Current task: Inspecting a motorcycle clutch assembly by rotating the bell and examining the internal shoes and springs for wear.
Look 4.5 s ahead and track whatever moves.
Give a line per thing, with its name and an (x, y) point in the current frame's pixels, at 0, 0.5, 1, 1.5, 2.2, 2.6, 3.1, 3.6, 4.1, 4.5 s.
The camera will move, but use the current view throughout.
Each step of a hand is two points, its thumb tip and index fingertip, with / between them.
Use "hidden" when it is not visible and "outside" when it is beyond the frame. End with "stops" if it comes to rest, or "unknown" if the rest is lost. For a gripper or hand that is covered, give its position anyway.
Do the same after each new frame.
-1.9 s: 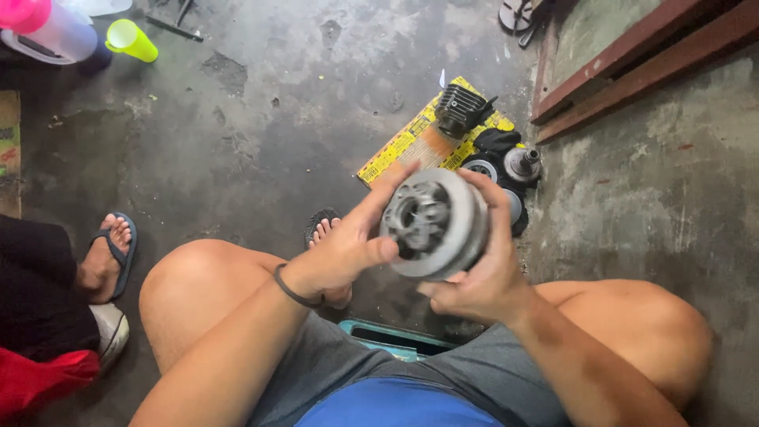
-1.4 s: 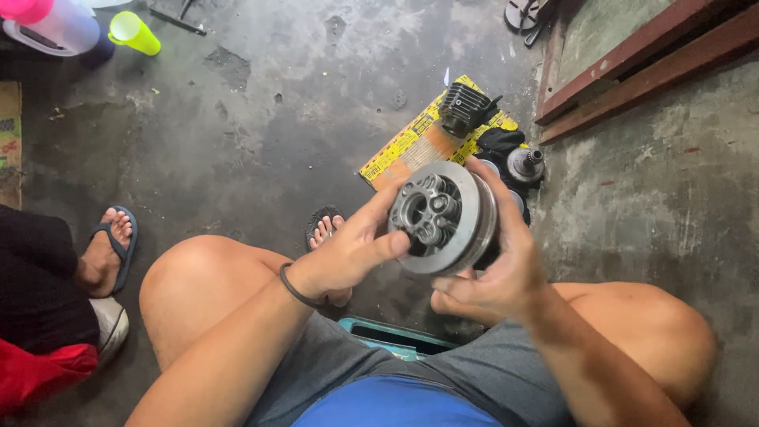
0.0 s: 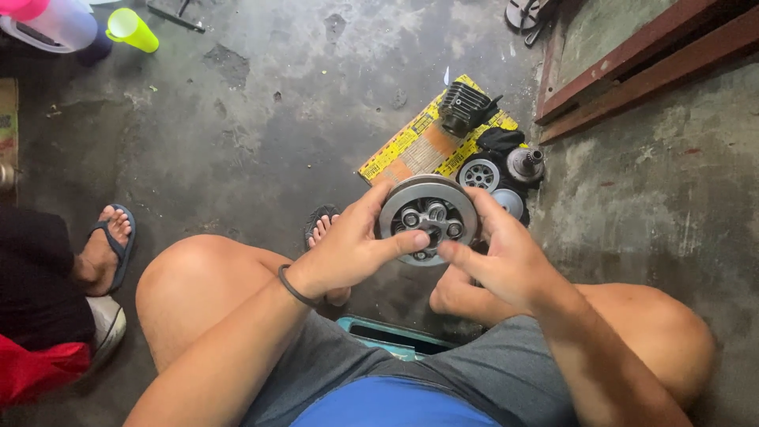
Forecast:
round metal clutch assembly: (428, 219) (430, 218) (437, 212) (446, 217) (454, 240) (456, 249) (468, 250) (472, 244) (460, 223) (436, 218)
left hand: (428, 237)/(419, 197) (438, 239)/(427, 196) (452, 243)/(426, 197) (463, 246)/(431, 206) (467, 282)/(450, 259) (476, 286)/(455, 271) (481, 299)/(455, 273) (457, 318)/(472, 184) (471, 268)/(441, 232) (443, 267)/(440, 235)
right hand: (437, 246)/(441, 190) (437, 239)/(442, 196) (479, 188)/(455, 181) (484, 196)/(462, 169) (494, 176)/(457, 210) (491, 184)/(459, 215) (499, 190)/(468, 219) (504, 177)/(465, 215) (512, 163)/(484, 197) (530, 188)/(462, 206)

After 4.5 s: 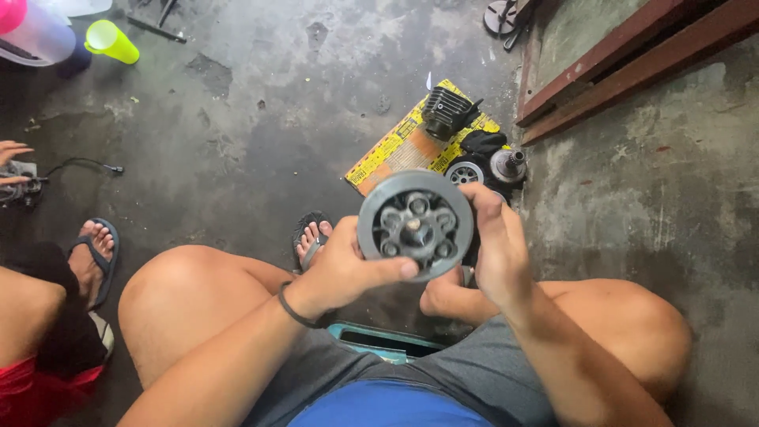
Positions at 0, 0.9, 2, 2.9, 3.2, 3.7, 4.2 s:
round metal clutch assembly: (415, 224) (407, 226) (405, 225) (410, 219) (411, 223) (422, 215) (428, 183)
left hand: (424, 271)/(421, 240) (411, 263)/(407, 204) (410, 247)/(401, 206) (428, 265)/(419, 199) (421, 256)/(413, 211) (444, 249)/(429, 212) (454, 213)/(435, 144)
right hand: (503, 193)/(440, 211) (466, 202)/(432, 218) (457, 201)/(434, 227) (422, 237)/(428, 192) (425, 223)/(426, 200) (456, 168)/(444, 197) (483, 124)/(433, 162)

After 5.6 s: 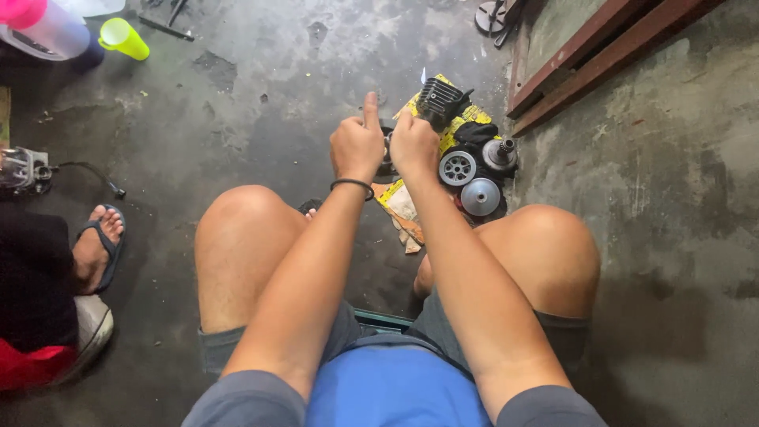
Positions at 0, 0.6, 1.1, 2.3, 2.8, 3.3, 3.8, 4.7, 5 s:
round metal clutch assembly: (387, 151) (387, 166) (389, 167) (391, 180) (390, 177) (377, 90) (423, 145) (388, 187) (406, 162)
left hand: (374, 95)/(379, 139) (367, 131)/(370, 153) (368, 132)/(371, 155) (370, 136)/(372, 155) (369, 145)/(372, 162) (336, 29)/(361, 61) (387, 112)/(412, 116) (385, 207)/(380, 157) (395, 211)/(385, 114)
right hand: (403, 109)/(394, 131) (405, 136)/(402, 150) (408, 131)/(405, 147) (410, 139)/(410, 154) (406, 141)/(407, 157) (459, 39)/(426, 96) (417, 186)/(435, 157) (394, 224)/(418, 181) (393, 208)/(441, 163)

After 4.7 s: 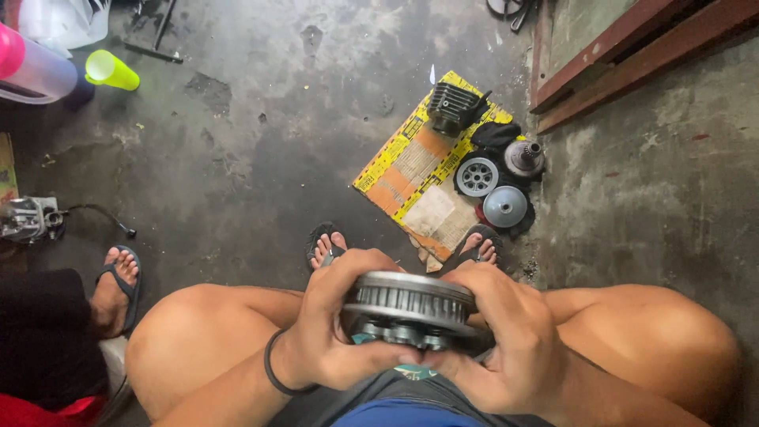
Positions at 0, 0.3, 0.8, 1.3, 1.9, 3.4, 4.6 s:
round metal clutch assembly: (410, 311) (430, 268) (372, 250) (368, 262) (376, 266) (524, 194) (397, 269)
small black sandpaper piece: hidden hidden hidden (435, 271) (431, 312) (600, 180) (459, 254)
left hand: (410, 359)/(397, 274) (423, 366)/(399, 203) (394, 290)/(355, 197) (335, 295)/(375, 211) (375, 319)/(360, 210) (521, 243)/(523, 165) (431, 306)/(409, 249)
right hand: (422, 356)/(446, 289) (416, 313)/(473, 263) (402, 327)/(412, 253) (455, 274)/(457, 268) (452, 334)/(432, 340) (604, 199)/(589, 189) (467, 270)/(446, 258)

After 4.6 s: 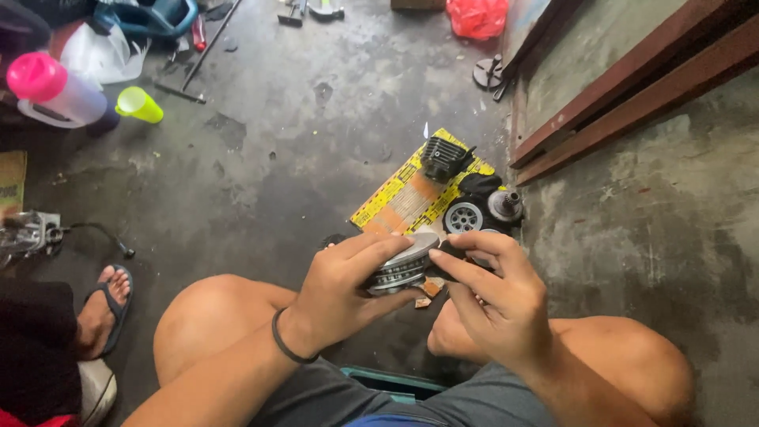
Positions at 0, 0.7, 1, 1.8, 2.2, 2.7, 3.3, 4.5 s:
round metal clutch assembly: (398, 262) (418, 260) (418, 265) (411, 262) (414, 261) (410, 259) (381, 229) (424, 260)
small black sandpaper piece: (448, 251) (460, 259) (459, 255) (452, 247) (460, 242) (471, 237) (484, 230) (447, 273)
left hand: (424, 293)/(409, 246) (434, 292)/(422, 248) (437, 291)/(426, 250) (429, 285)/(415, 246) (427, 288)/(423, 248) (425, 284)/(421, 246) (396, 256)/(370, 217) (443, 297)/(415, 211)
right hand: (454, 266)/(438, 254) (464, 272)/(438, 264) (471, 280)/(440, 259) (461, 254)/(440, 254) (469, 284)/(438, 267) (465, 273)/(439, 268) (508, 221)/(492, 201) (446, 265)/(442, 251)

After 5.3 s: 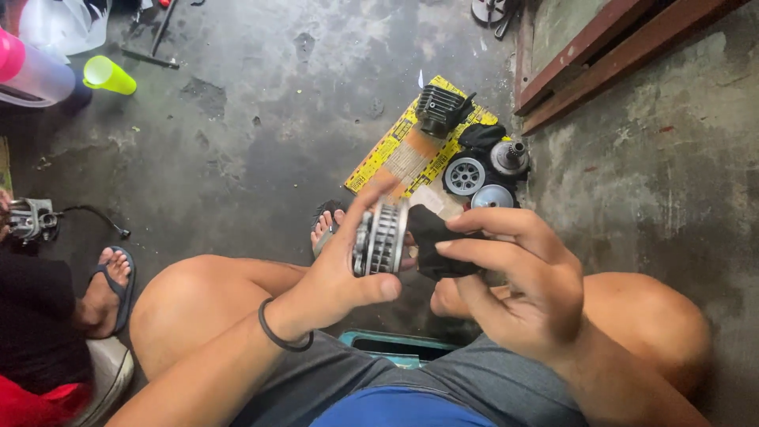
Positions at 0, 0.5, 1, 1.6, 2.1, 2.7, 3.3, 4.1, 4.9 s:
round metal clutch assembly: (381, 238) (394, 263) (392, 258) (387, 261) (394, 266) (400, 281) (393, 275) (390, 277) (400, 267)
small black sandpaper piece: (436, 243) (429, 249) (428, 248) (423, 246) (433, 262) (428, 229) (437, 238) (421, 228) (443, 234)
left hand: (400, 287)/(397, 185) (390, 293)/(417, 204) (410, 297)/(413, 204) (404, 297)/(408, 207) (422, 318)/(413, 209) (414, 338)/(419, 211) (406, 320)/(414, 210) (388, 328)/(410, 203) (417, 318)/(415, 198)
right hand: (454, 259)/(451, 248) (455, 259)/(447, 249) (451, 249)/(447, 250) (429, 269)/(430, 257) (426, 294)/(435, 286) (445, 255)/(436, 252) (433, 276)/(437, 268) (436, 252)/(433, 240) (448, 270)/(439, 262)

